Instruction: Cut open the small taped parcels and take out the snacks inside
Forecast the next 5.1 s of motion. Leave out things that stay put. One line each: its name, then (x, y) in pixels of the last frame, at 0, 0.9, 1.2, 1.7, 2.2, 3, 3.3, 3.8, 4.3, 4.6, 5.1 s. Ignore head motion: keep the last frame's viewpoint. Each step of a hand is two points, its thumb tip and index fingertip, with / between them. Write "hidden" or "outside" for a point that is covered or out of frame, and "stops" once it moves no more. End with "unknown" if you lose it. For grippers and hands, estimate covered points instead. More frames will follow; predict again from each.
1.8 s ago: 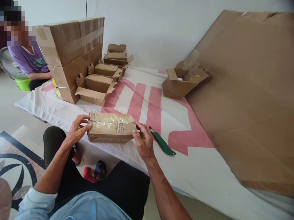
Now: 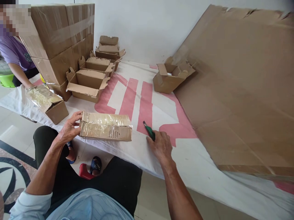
green utility knife: (151, 133) (105, 120) (103, 119) (93, 116) (111, 115) (151, 119) (152, 123) (116, 123) (101, 122) (126, 121) (151, 130)
left hand: (89, 128)/(90, 122) (86, 129)/(91, 120) (86, 129)/(91, 119) (87, 127)/(91, 119) (85, 125)/(90, 119) (93, 125)/(93, 121) (91, 126)/(93, 122) (89, 129)/(95, 122) (89, 130)/(95, 124) (90, 129)/(96, 117) (94, 134)/(93, 109)
right hand: (148, 137)/(149, 133) (106, 120)/(104, 124) (105, 119)/(106, 123) (98, 115)/(104, 118) (111, 114)/(117, 116) (146, 114)/(153, 118) (151, 120)/(155, 126) (116, 123)/(110, 122) (108, 121)/(110, 123) (129, 120)/(127, 122) (150, 132)/(150, 129)

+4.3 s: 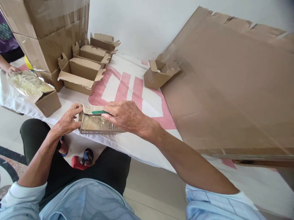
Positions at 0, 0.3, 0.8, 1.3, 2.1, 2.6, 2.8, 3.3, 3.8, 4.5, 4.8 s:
small taped cardboard parcel: (101, 121) (105, 117) (105, 117) (108, 118) (106, 118) (107, 117) (109, 116) (106, 116) (110, 115) (113, 114) (105, 115)
green utility knife: (102, 112) (126, 112) (142, 122) (145, 124) (152, 129) stops
left hand: (84, 123)/(90, 116) (86, 122)/(91, 109) (90, 126)/(88, 101) (88, 127)/(85, 99) (86, 112)/(84, 99) (89, 115)/(86, 100) (89, 114)/(87, 98) (73, 112)/(76, 108) (94, 122)/(85, 98) (93, 125)/(85, 102) (92, 128)/(84, 104)
right hand: (104, 113)/(106, 115) (126, 112)/(123, 114) (140, 124)/(140, 121) (127, 111)/(128, 105) (124, 108)/(122, 108) (124, 107)/(120, 101) (124, 109)/(119, 103) (127, 109)/(121, 105) (125, 106)/(121, 109) (127, 103)/(118, 103) (106, 120)/(106, 115)

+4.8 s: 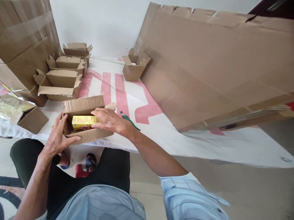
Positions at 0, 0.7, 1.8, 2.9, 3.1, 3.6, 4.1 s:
small taped cardboard parcel: (85, 121) (89, 128) (88, 125) stops
yellow snack box: (85, 122) (84, 112) (73, 91) (76, 95) (76, 95) (76, 95) (76, 90)
left hand: (80, 136)/(69, 114) (76, 130)/(67, 112) (70, 101)/(62, 100) (73, 104)/(68, 99) (74, 105)/(68, 100) (73, 105)/(68, 99) (71, 102)/(66, 95)
right hand: (93, 125)/(92, 120) (93, 116)/(91, 108) (79, 101)/(82, 91) (84, 99)/(84, 89) (84, 100)/(84, 89) (84, 99)/(84, 89) (87, 95)/(87, 78)

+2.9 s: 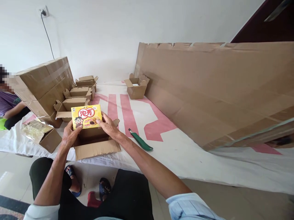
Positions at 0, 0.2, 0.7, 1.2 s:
right hand: (93, 120)/(94, 111) (93, 121)/(93, 111) (93, 120)/(94, 112) (94, 117)/(94, 104)

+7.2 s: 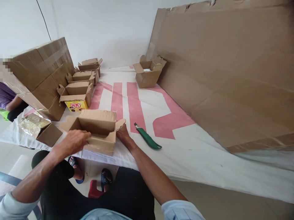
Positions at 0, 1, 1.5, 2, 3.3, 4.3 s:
small taped cardboard parcel: (93, 131) (73, 110) (72, 108) (73, 103) (77, 95) (74, 102)
left hand: (85, 143)/(88, 143) (84, 125)/(75, 122) (83, 120)/(73, 118) (83, 115)/(73, 113) (83, 110)/(78, 107) (169, 202)/(161, 198)

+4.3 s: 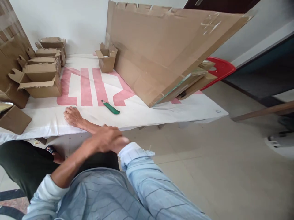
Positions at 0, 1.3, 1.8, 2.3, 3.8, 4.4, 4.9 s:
small taped cardboard parcel: (12, 119) (12, 119) (12, 119) hidden (62, 116) stops
left hand: (122, 136)/(119, 138) outside outside unknown
right hand: (65, 116)/(66, 116) (81, 119)/(80, 122) (81, 119)/(80, 122) (81, 119)/(80, 122) (79, 116)/(78, 110) (78, 120)/(77, 112) (96, 115)/(95, 111)

